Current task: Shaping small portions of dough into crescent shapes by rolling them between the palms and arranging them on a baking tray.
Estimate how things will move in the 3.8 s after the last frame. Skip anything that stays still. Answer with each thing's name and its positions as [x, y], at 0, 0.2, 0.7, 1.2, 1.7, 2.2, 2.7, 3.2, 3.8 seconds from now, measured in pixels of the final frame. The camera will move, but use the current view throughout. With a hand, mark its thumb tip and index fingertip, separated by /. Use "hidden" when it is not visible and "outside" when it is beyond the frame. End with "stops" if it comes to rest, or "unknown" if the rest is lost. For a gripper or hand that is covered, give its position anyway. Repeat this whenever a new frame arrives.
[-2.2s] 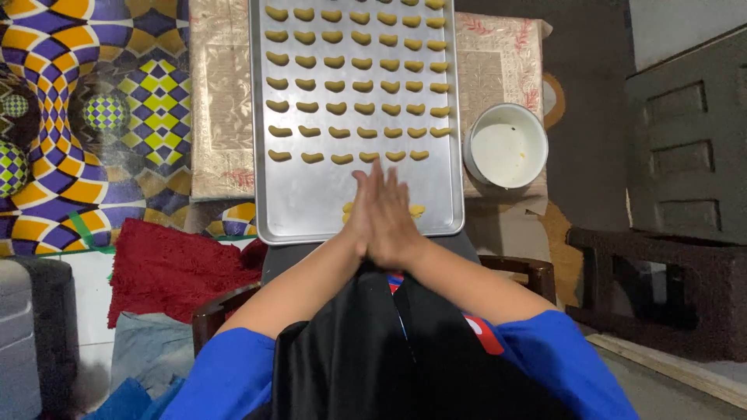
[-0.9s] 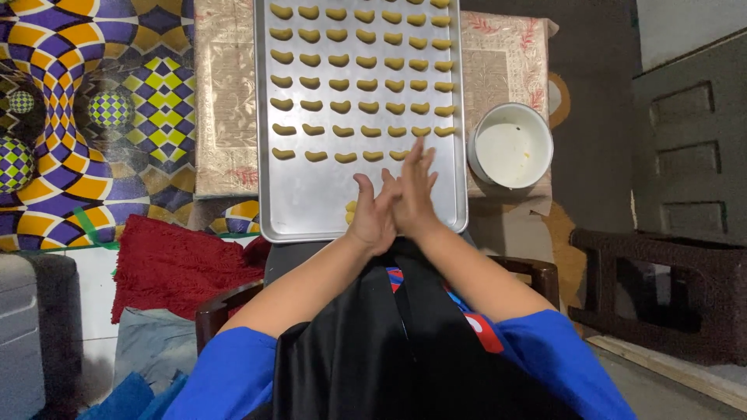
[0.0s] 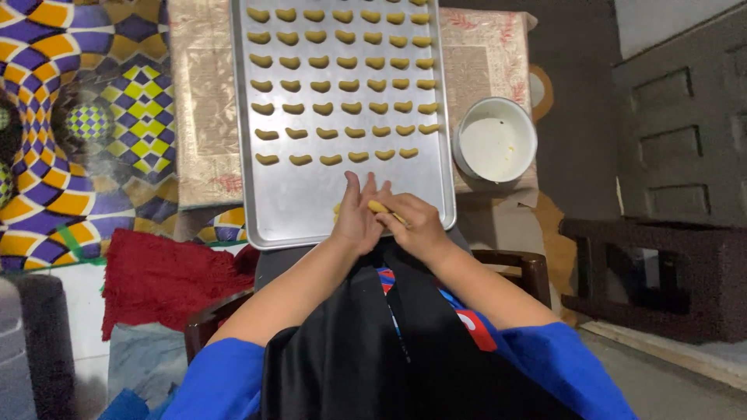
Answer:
yellow dough piece: [378, 207] [388, 198] [410, 180] [426, 149] stops
left hand: [343, 169]/[371, 174] [371, 172]/[359, 171] [364, 160]/[372, 176] [368, 165]/[375, 177] [368, 168]/[377, 179] [355, 166]/[364, 176] [346, 173]/[351, 180] [343, 181]/[345, 183] [328, 182]/[334, 184]
right hand: [374, 213]/[375, 201] [374, 224]/[369, 218] [413, 185]/[412, 179] [439, 153]/[431, 153] [411, 162]/[408, 152] [395, 184]/[400, 175] [361, 225]/[358, 213] [366, 207]/[370, 206] [366, 222]/[367, 213]

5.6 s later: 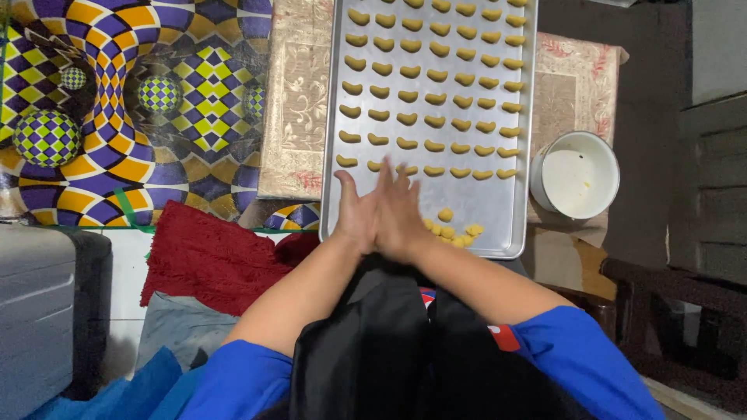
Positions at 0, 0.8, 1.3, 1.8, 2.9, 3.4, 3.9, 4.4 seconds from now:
left hand: [336, 175]/[393, 169] [351, 173]/[404, 174] [347, 169]/[395, 169] [341, 172]/[403, 167] [338, 170]/[388, 167] [344, 167]/[413, 172] [354, 175]/[404, 169] [351, 173]/[389, 162]
right hand: [364, 233]/[380, 167] [377, 207]/[402, 152] [352, 253]/[377, 177] [380, 216]/[402, 158] [356, 251]/[370, 178] [367, 223]/[398, 161] [384, 206]/[405, 151] [365, 235]/[387, 172]

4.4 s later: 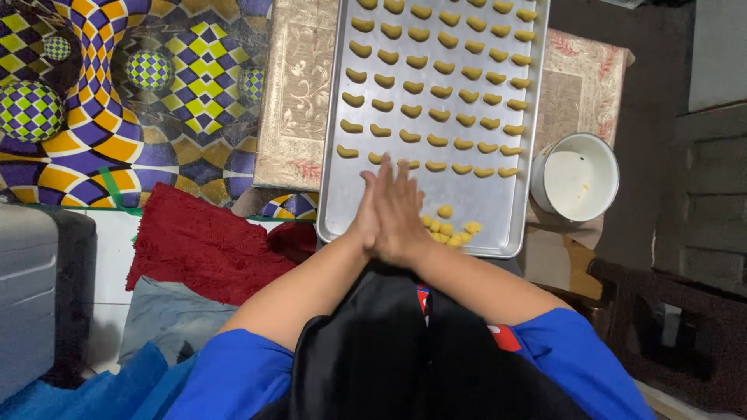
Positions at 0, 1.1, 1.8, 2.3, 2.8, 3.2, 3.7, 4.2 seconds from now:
left hand: [358, 164]/[397, 154] [349, 167]/[422, 179] [350, 166]/[415, 165] [355, 168]/[409, 162] [360, 163]/[400, 154] [363, 169]/[391, 156] [351, 155]/[397, 159] [352, 163]/[420, 169]
right hand: [369, 228]/[395, 165] [385, 196]/[408, 145] [370, 218]/[405, 157] [372, 213]/[411, 147] [354, 237]/[393, 160] [367, 240]/[392, 167] [364, 247]/[386, 174] [391, 212]/[406, 148]

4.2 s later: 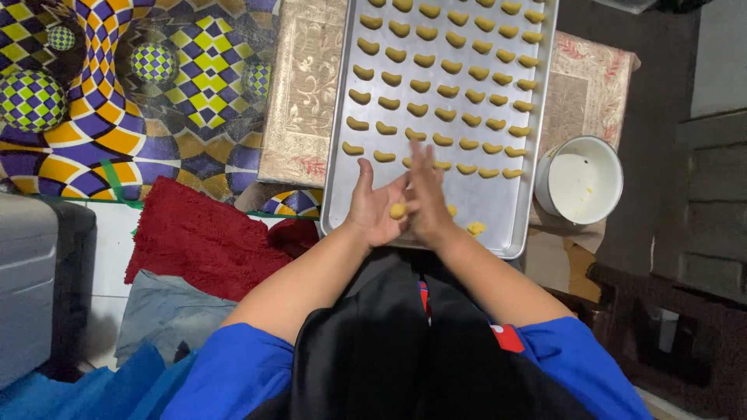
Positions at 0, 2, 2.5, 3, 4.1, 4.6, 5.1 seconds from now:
left hand: [356, 158]/[425, 165] [357, 156]/[402, 162] [352, 158]/[416, 157] [369, 160]/[421, 166] [354, 160]/[416, 166] [356, 165]/[425, 183] [359, 158]/[426, 162]
right hand: [396, 207]/[411, 144] [368, 241]/[395, 169] [377, 209]/[415, 149] [392, 201]/[421, 143] [382, 213]/[405, 160] [413, 212]/[421, 144] [380, 209]/[415, 147]

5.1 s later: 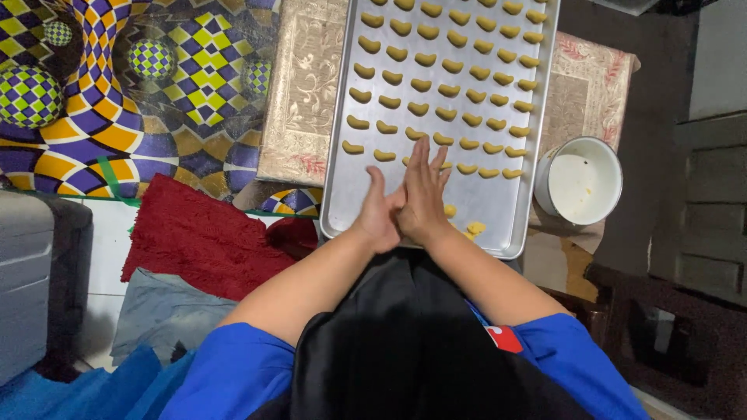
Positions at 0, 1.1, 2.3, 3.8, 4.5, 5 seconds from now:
left hand: [360, 156]/[428, 161] [356, 157]/[408, 157] [353, 160]/[405, 161] [368, 152]/[424, 158] [363, 158]/[418, 160] [367, 151]/[411, 151]
right hand: [381, 208]/[416, 146] [369, 231]/[399, 165] [368, 233]/[394, 165] [365, 229]/[400, 157] [393, 189]/[419, 144] [363, 230]/[398, 160]

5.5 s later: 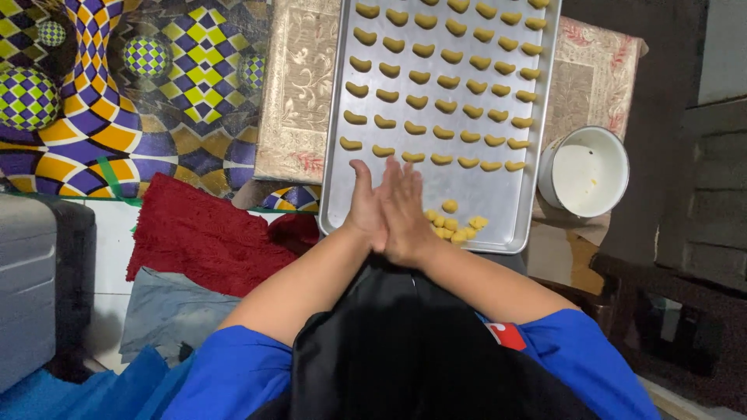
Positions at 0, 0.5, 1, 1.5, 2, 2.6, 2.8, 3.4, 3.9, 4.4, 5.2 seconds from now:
yellow dough piece: hidden hidden hidden hidden hidden hidden hidden [394, 205] [396, 202] [393, 205] [360, 176]
left hand: [350, 158]/[404, 155] [350, 153]/[412, 150] [352, 161]/[409, 166] [355, 154]/[422, 162] [355, 162]/[406, 146] [352, 164]/[407, 153] [351, 159]/[404, 149] [353, 168]/[399, 163] [342, 163]/[413, 163] [387, 159]/[382, 156] [319, 119]/[329, 127]
right hand: [370, 239]/[391, 167] [380, 208]/[408, 151] [384, 200]/[415, 143] [382, 219]/[401, 144] [370, 217]/[407, 148] [388, 206]/[417, 139] [378, 222]/[401, 154] [382, 202]/[412, 141] [410, 197]/[417, 167] [390, 210]/[390, 203] [362, 183]/[364, 174]

